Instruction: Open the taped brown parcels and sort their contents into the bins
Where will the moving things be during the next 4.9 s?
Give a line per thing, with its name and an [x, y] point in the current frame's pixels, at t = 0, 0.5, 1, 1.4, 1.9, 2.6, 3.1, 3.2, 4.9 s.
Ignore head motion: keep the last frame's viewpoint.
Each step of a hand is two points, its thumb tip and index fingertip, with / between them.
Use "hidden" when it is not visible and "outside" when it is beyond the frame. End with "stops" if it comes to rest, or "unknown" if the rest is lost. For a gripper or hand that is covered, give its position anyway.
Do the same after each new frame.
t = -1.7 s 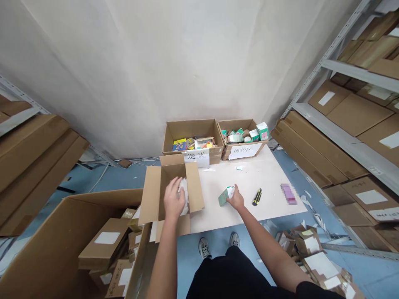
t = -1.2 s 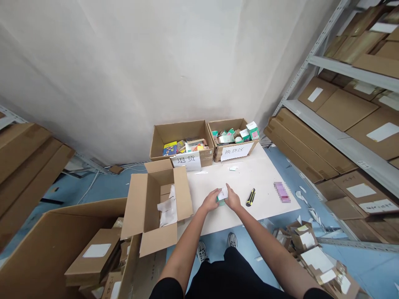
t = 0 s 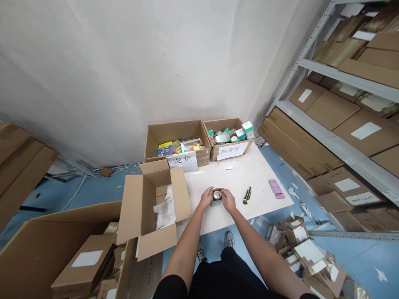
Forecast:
light green tumbler with silver lid: [217, 195] [216, 196] [226, 175] [235, 170] [241, 171] [249, 170] [242, 165] [241, 164] [220, 186]
left hand: [214, 194]/[215, 187] [215, 205]/[214, 191] unknown
right hand: [223, 194]/[220, 191] [216, 201]/[218, 195] [225, 174]/[228, 167] [229, 166]/[232, 158] [247, 183]/[239, 155] [254, 185]/[250, 156] [244, 180]/[247, 152] [242, 179]/[246, 152] [222, 190]/[226, 193]

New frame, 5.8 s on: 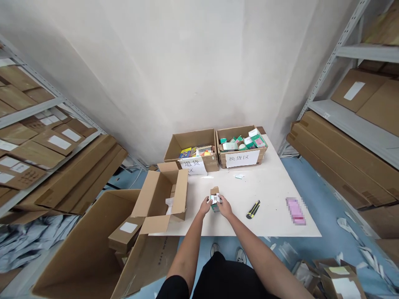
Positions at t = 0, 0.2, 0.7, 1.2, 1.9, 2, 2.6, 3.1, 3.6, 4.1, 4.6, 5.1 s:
green and white product box: [215, 202] [215, 202] [220, 202] [221, 202] [225, 164] [226, 149] [230, 139] stops
open cardboard box with white packing paper: [162, 197] [162, 197] [162, 197] [162, 197] [162, 197] [162, 197] [162, 197] [162, 197] [162, 197] [165, 200] [261, 210] hidden
right hand: [219, 203]/[217, 198] [218, 206]/[216, 202] [220, 203]/[219, 200] [220, 206]/[219, 201] [228, 159]/[228, 156] [230, 146]/[229, 142] [232, 129]/[231, 123] [211, 158]/[209, 151] [170, 202]/[170, 193] [176, 219]/[177, 218] [262, 264]/[266, 265] unknown

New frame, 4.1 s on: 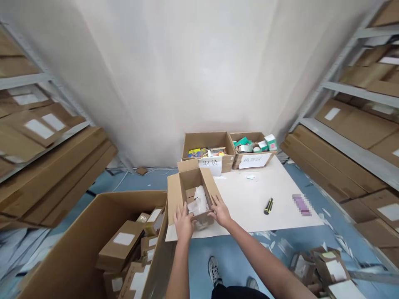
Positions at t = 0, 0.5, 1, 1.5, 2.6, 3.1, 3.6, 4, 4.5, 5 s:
open cardboard box with white packing paper: [195, 195] [307, 194] outside outside hidden hidden hidden hidden hidden hidden
left hand: [193, 220]/[194, 218] [290, 226]/[290, 226] outside outside [205, 246]/[208, 228] [102, 272]/[99, 255] [89, 261]/[81, 249] [103, 264]/[94, 257] [155, 258]/[148, 255] [155, 255]/[150, 253]
right hand: [208, 214]/[209, 213] [312, 239]/[315, 239] outside outside [226, 238]/[225, 219] [135, 242]/[125, 228] [119, 225]/[106, 217] [125, 229]/[115, 224] [154, 245]/[150, 238] [161, 247]/[154, 242]

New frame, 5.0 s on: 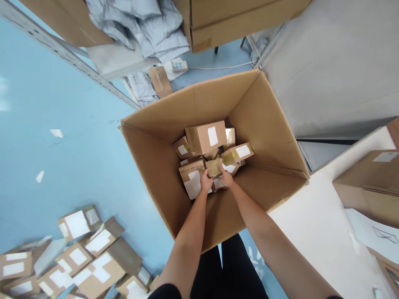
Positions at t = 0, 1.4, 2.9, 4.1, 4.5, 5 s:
small taped brown parcel: [215, 171] outside [348, 265] [344, 268] [346, 278] [342, 279]
black and yellow utility knife: outside outside outside [339, 261] [334, 294] outside
left hand: [213, 178]/[210, 169] outside/[388, 297] [341, 271]/[357, 251] [333, 283]/[352, 260] [339, 289]/[356, 265] [347, 298]/[336, 271]
right hand: [221, 179]/[219, 166] outside outside [356, 292]/[364, 277] outside outside

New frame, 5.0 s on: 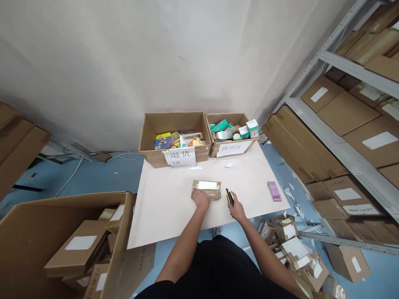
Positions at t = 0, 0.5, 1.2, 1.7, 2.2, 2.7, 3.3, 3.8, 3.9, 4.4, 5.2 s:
small taped brown parcel: [206, 189] [208, 191] [207, 191] [207, 191] [211, 191] [213, 193] [211, 191] [209, 190] [209, 190] [210, 190] [214, 193]
black and yellow utility knife: [230, 197] [225, 192] [226, 195] [226, 194] [227, 193] [225, 177] [227, 173] [228, 188] [227, 189] [237, 190] [230, 189]
left hand: [210, 195]/[202, 191] [210, 199]/[209, 187] [211, 198]/[209, 186] [210, 198]/[209, 187] [206, 191]/[204, 183] [203, 201]/[205, 192] [212, 200]/[209, 190] [211, 199]/[209, 189] [211, 199]/[209, 189] [211, 196]/[207, 188] [204, 199]/[199, 197]
right hand: [231, 204]/[232, 192] [226, 198]/[224, 188] [229, 201]/[224, 192] unknown

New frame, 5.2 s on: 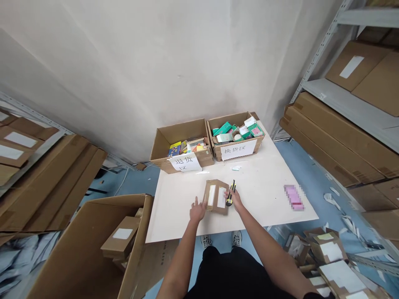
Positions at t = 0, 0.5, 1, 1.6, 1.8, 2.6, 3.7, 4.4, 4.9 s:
small taped brown parcel: [216, 197] [200, 194] [187, 197] [187, 198] [190, 197] [199, 195] [201, 196] [193, 199] [194, 198]
black and yellow utility knife: [231, 194] [211, 196] [193, 193] [189, 197] [196, 212] [216, 206] [220, 205] [208, 196] [211, 189]
left hand: [206, 203]/[203, 200] [195, 210]/[194, 202] [185, 205]/[183, 191] [185, 206]/[185, 193] [186, 205]/[185, 193] [198, 202]/[199, 192] [197, 197]/[198, 190] [187, 207]/[194, 196] [195, 205]/[197, 196]
right hand: [229, 188]/[228, 190] [209, 190]/[208, 193] [191, 197]/[194, 188] [188, 206]/[190, 195] [195, 219]/[194, 209] [215, 211]/[218, 200] [214, 209]/[222, 201] [200, 203]/[211, 192] [210, 194]/[213, 185]

